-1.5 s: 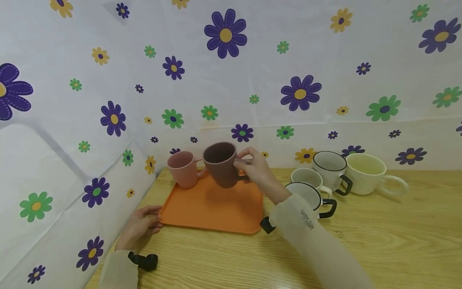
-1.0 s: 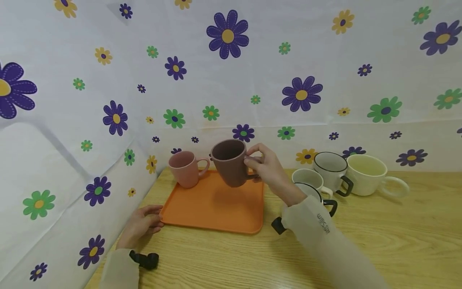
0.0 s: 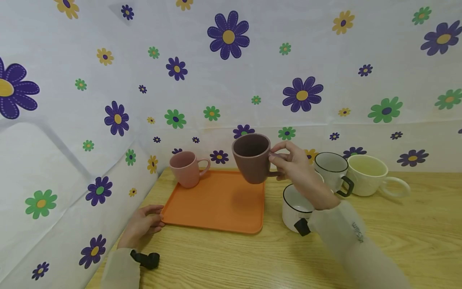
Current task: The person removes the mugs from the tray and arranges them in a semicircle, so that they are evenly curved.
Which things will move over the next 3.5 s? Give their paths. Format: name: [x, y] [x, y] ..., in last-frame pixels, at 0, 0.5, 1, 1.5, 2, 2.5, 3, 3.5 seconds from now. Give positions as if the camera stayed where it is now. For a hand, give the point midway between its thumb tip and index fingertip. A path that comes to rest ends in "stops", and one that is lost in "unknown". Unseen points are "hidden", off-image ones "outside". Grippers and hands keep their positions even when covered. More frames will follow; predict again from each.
dark brown mug: [253, 158] [265, 158] [276, 160] [287, 163] [299, 165] [312, 168] [332, 170] [350, 174]
right hand: [270, 154] [284, 154] [296, 157] [309, 160] [321, 163] [335, 167] [357, 170] [374, 177]

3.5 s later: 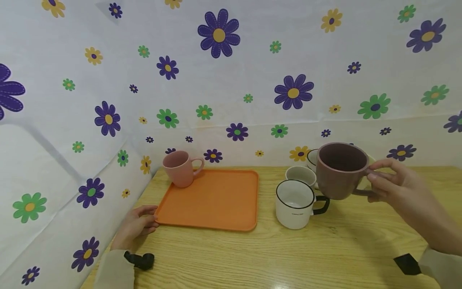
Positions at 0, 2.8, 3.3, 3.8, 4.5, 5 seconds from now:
dark brown mug: [341, 170] hidden [393, 190] [386, 190] stops

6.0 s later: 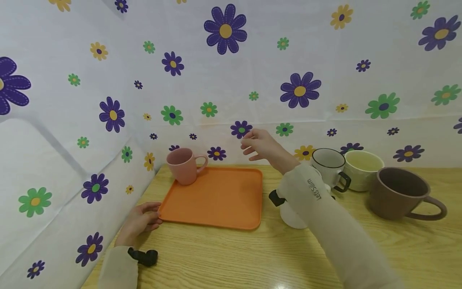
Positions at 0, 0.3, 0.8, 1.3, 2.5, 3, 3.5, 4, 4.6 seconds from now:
pink mug: [183, 166] [183, 166] [183, 166] [183, 166] [183, 166] [183, 166] [185, 168] [188, 170] [193, 168]
right hand: [244, 142] [234, 149] [226, 155] [218, 160] unknown

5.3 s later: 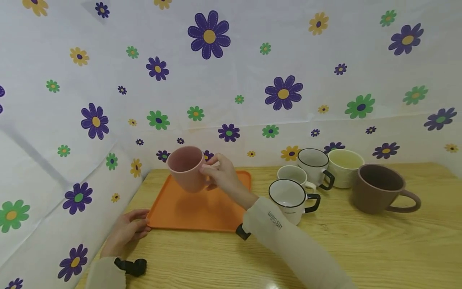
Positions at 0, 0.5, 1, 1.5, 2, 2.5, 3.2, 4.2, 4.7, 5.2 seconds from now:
pink mug: [188, 169] [197, 169] [212, 168] [230, 164] [245, 161] [262, 157] [284, 157] [318, 165] [337, 169] hidden
right hand: [206, 166] [216, 167] [233, 165] [249, 162] [264, 159] [281, 156] [304, 158] [342, 169] [361, 175] unknown

